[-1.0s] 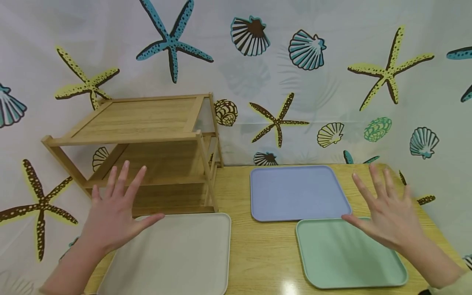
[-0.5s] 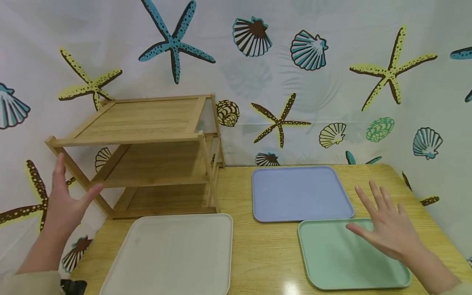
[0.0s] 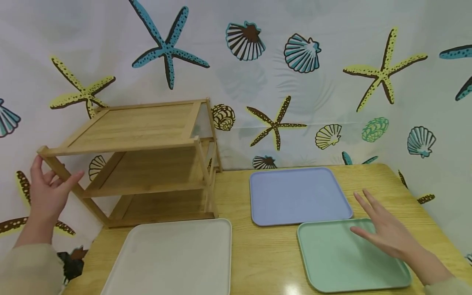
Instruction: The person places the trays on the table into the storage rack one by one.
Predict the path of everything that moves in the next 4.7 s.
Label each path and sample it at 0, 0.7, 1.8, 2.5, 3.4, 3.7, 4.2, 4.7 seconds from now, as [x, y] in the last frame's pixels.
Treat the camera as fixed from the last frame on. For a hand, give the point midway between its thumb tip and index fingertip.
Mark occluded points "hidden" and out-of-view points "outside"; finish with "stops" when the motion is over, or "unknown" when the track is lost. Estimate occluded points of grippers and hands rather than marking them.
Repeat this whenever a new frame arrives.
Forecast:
blue plastic tray: [299, 196] [299, 196] [298, 196] [299, 194] [297, 176] [298, 161] [299, 136] [277, 109]
right hand: [329, 203] [321, 183] [316, 191] [318, 186] [322, 173] [328, 163] [334, 140] [316, 115]

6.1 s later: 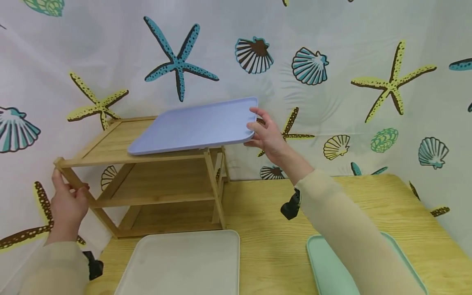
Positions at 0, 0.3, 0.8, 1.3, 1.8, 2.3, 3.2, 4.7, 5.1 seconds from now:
blue plastic tray: [198, 126] [183, 129] [164, 131] [163, 131] [148, 131] [142, 132] stops
right hand: [235, 120] [221, 126] [204, 129] [197, 142] [181, 141] [178, 140] [253, 161] [372, 240] [373, 249]

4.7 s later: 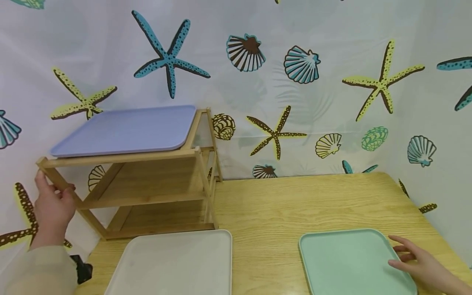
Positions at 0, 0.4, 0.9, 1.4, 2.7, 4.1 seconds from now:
green plastic tray: [354, 265] [354, 266] [355, 266] [356, 265] [291, 228] [166, 224]
right hand: [362, 237] [363, 246] [361, 243] [366, 244] [313, 216] [200, 216]

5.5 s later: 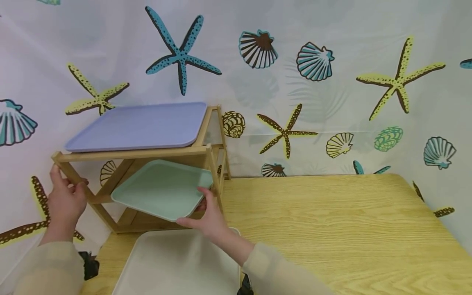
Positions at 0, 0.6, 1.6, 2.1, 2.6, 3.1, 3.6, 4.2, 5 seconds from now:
green plastic tray: [164, 189] [162, 177] stops
right hand: [183, 196] [185, 186] [194, 194] [229, 226] [232, 249] [222, 255] stops

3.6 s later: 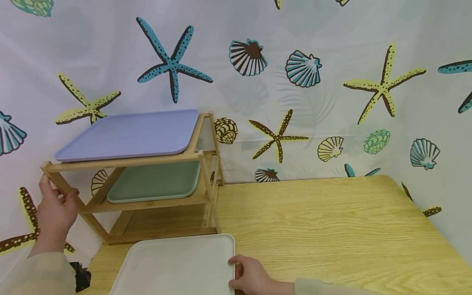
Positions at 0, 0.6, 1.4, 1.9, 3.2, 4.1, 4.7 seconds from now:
white plastic tray: [176, 276] [177, 276] [175, 279] [159, 267] [158, 237] [160, 229] [161, 222]
right hand: [218, 261] [217, 258] [216, 262] [202, 254] [189, 240] [194, 238] [192, 228]

